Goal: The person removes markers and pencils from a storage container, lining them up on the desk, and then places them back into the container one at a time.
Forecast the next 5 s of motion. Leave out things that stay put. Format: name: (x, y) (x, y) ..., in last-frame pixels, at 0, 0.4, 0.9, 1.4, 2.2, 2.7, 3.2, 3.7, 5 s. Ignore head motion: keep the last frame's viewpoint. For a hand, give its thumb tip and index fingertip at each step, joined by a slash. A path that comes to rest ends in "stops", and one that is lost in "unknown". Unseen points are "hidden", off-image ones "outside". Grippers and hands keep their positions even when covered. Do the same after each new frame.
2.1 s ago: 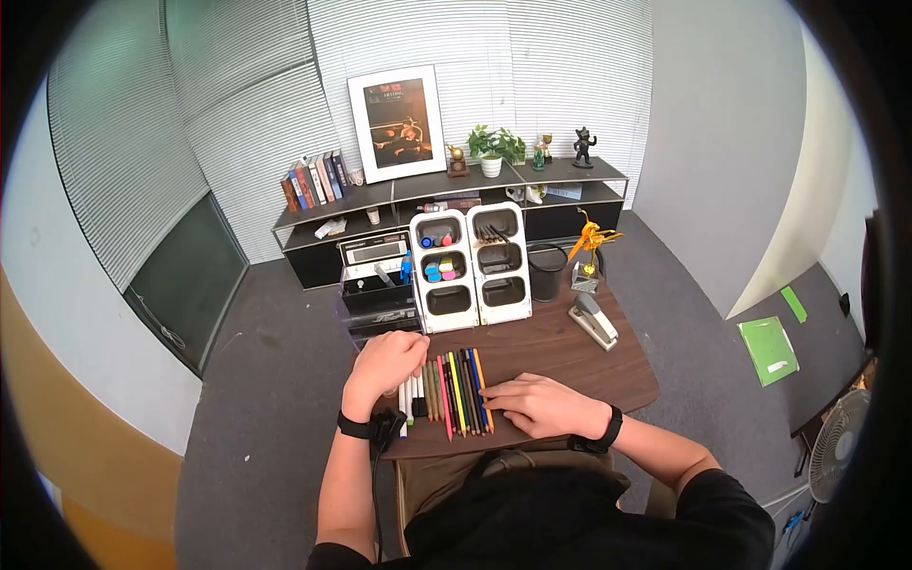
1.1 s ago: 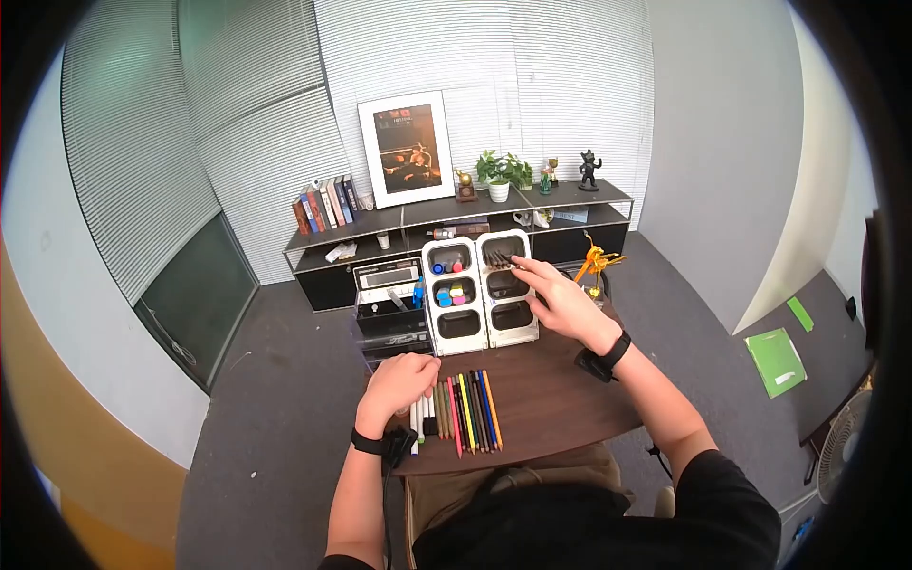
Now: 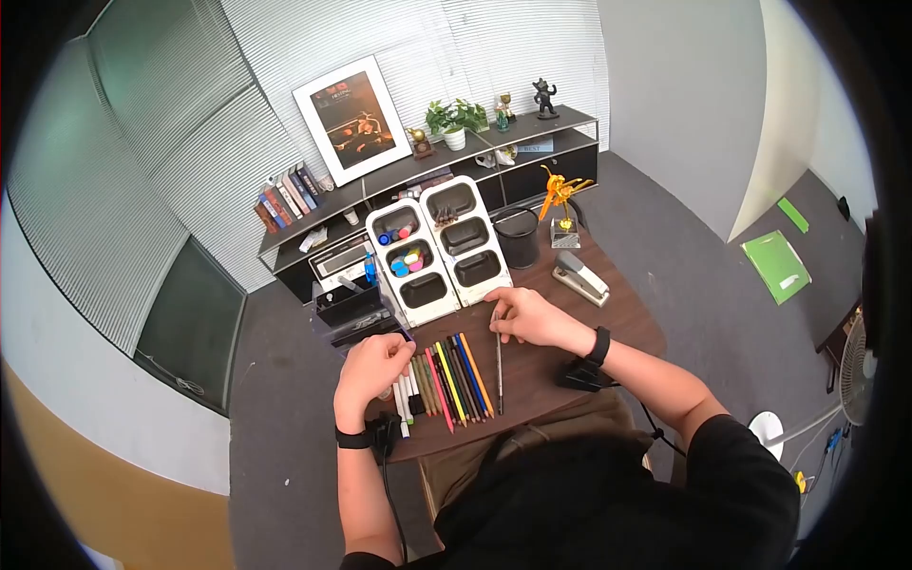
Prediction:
gray pencil: (500, 368) (487, 366) (480, 372) stops
dark brown pencil with white eraser: hidden hidden hidden hidden (454, 215) (596, 244) (532, 342) (512, 364) (486, 373)
right hand: (494, 325)/(487, 301) (488, 332)/(480, 308) (487, 370)/(478, 357) (485, 317)/(468, 293) (493, 241)/(470, 212) (594, 215)/(578, 198) (513, 311)/(500, 298) (490, 349)/(482, 318) (490, 322)/(482, 301)

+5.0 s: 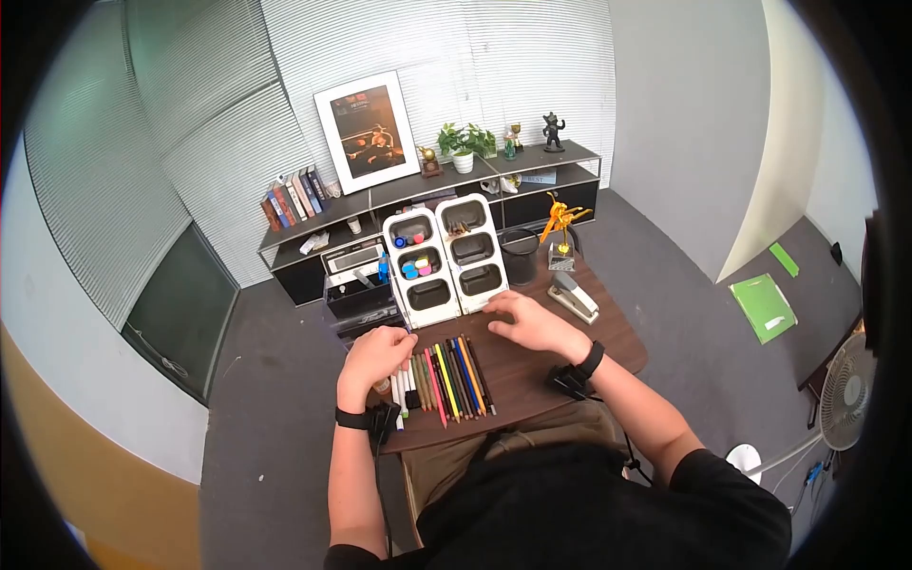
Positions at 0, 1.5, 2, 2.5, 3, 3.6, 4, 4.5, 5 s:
black pencil: hidden (509, 358) (498, 365) (485, 372) stops
yellow pencil: hidden hidden hidden hidden hidden (459, 233) (526, 261) (510, 347) (495, 373)
right hand: (490, 328)/(483, 309) (497, 325)/(490, 316) (496, 339)/(486, 324) (489, 356)/(481, 349) (499, 302)/(490, 295) (486, 251)/(467, 231) (532, 234)/(523, 224) (494, 322)/(484, 314) (487, 352)/(481, 339)

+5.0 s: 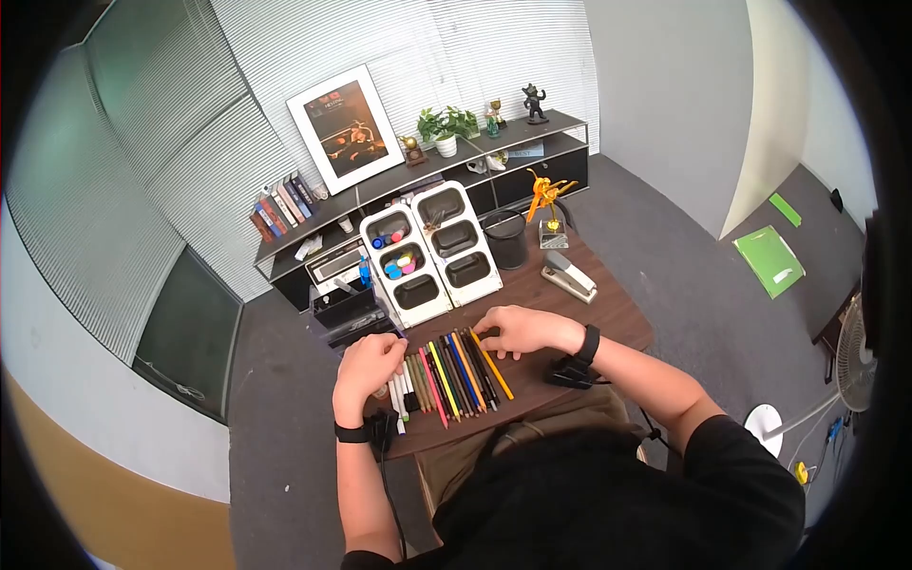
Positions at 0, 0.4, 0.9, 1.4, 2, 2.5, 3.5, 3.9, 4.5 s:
dark gray pencil: hidden hidden hidden hidden hidden hidden (510, 324) (508, 356) (491, 366)
right hand: (480, 346)/(475, 332) (505, 370)/(501, 366) (500, 379)/(495, 368) (497, 379)/(494, 368) (497, 375)/(494, 364) (472, 264)/(450, 234) (498, 297)/(488, 293) (495, 338)/(484, 322) (492, 352)/(472, 337)

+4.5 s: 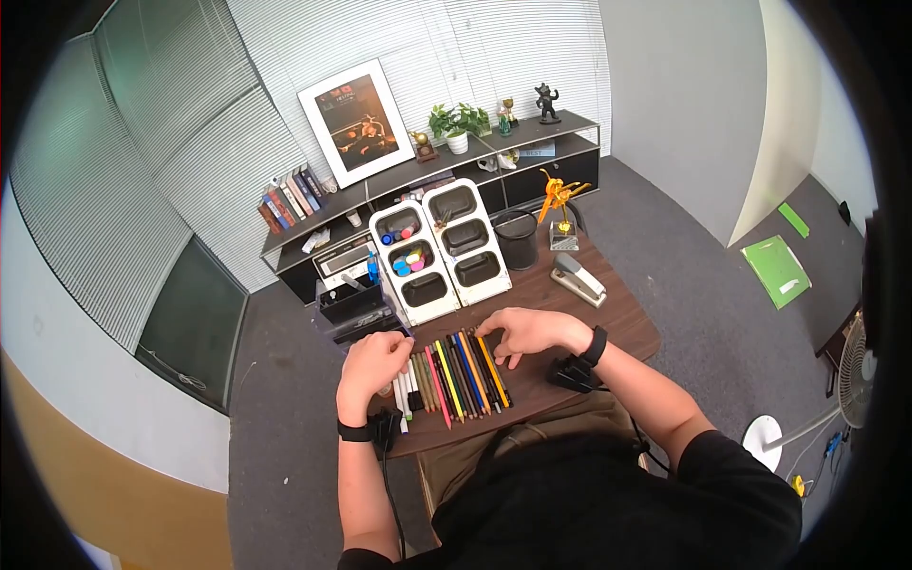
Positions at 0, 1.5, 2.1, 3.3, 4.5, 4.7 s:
gray pencil with black end: hidden hidden hidden (526, 279) (499, 362) (500, 362)
right hand: (499, 353)/(479, 337) (499, 378)/(482, 352) (475, 261)/(450, 234) (531, 248)/(520, 239) (507, 340)/(488, 332) (504, 341)/(488, 334)

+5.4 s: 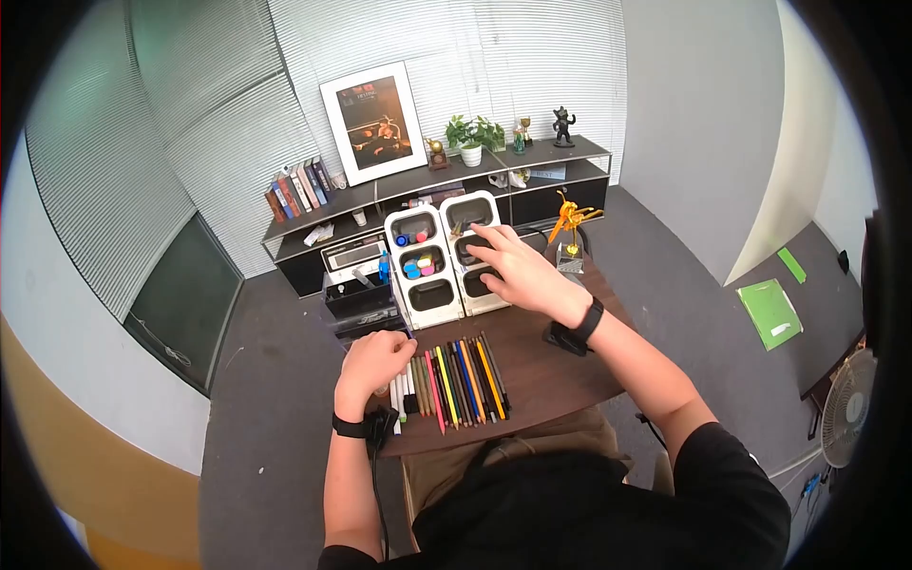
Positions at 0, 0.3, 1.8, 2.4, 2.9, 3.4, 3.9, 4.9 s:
dark blue pencil: hidden (460, 231) (509, 374) (500, 371) stops
olive green pencil: hidden hidden (459, 229) (459, 229) (459, 229) (459, 229) (457, 231) (522, 373)
right hand: (488, 280)/(472, 250) (482, 266)/(463, 238) (507, 359)/(497, 340) (500, 364)/(489, 345) (496, 371)/(488, 354) (495, 338)/(484, 326) (480, 253)/(466, 233) (507, 347)/(500, 339)

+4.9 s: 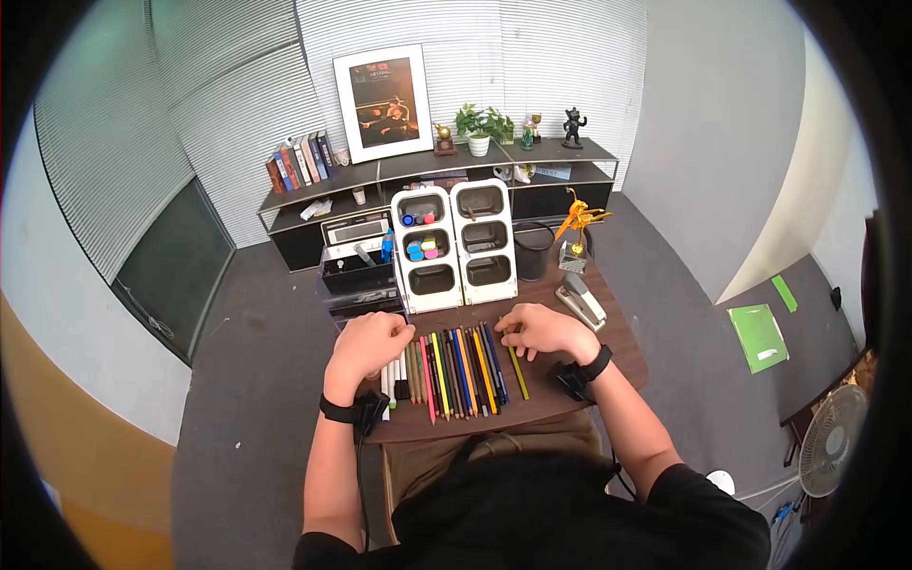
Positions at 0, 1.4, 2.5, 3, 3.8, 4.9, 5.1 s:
reddish brown pencil: hidden hidden (470, 217) (551, 259) (511, 363) stops
right hand: (505, 340)/(498, 331) (502, 359)/(490, 341) (487, 255)/(472, 225) (553, 250)/(553, 240) (516, 345)/(503, 329) (511, 351)/(493, 335) (508, 352)/(491, 337)

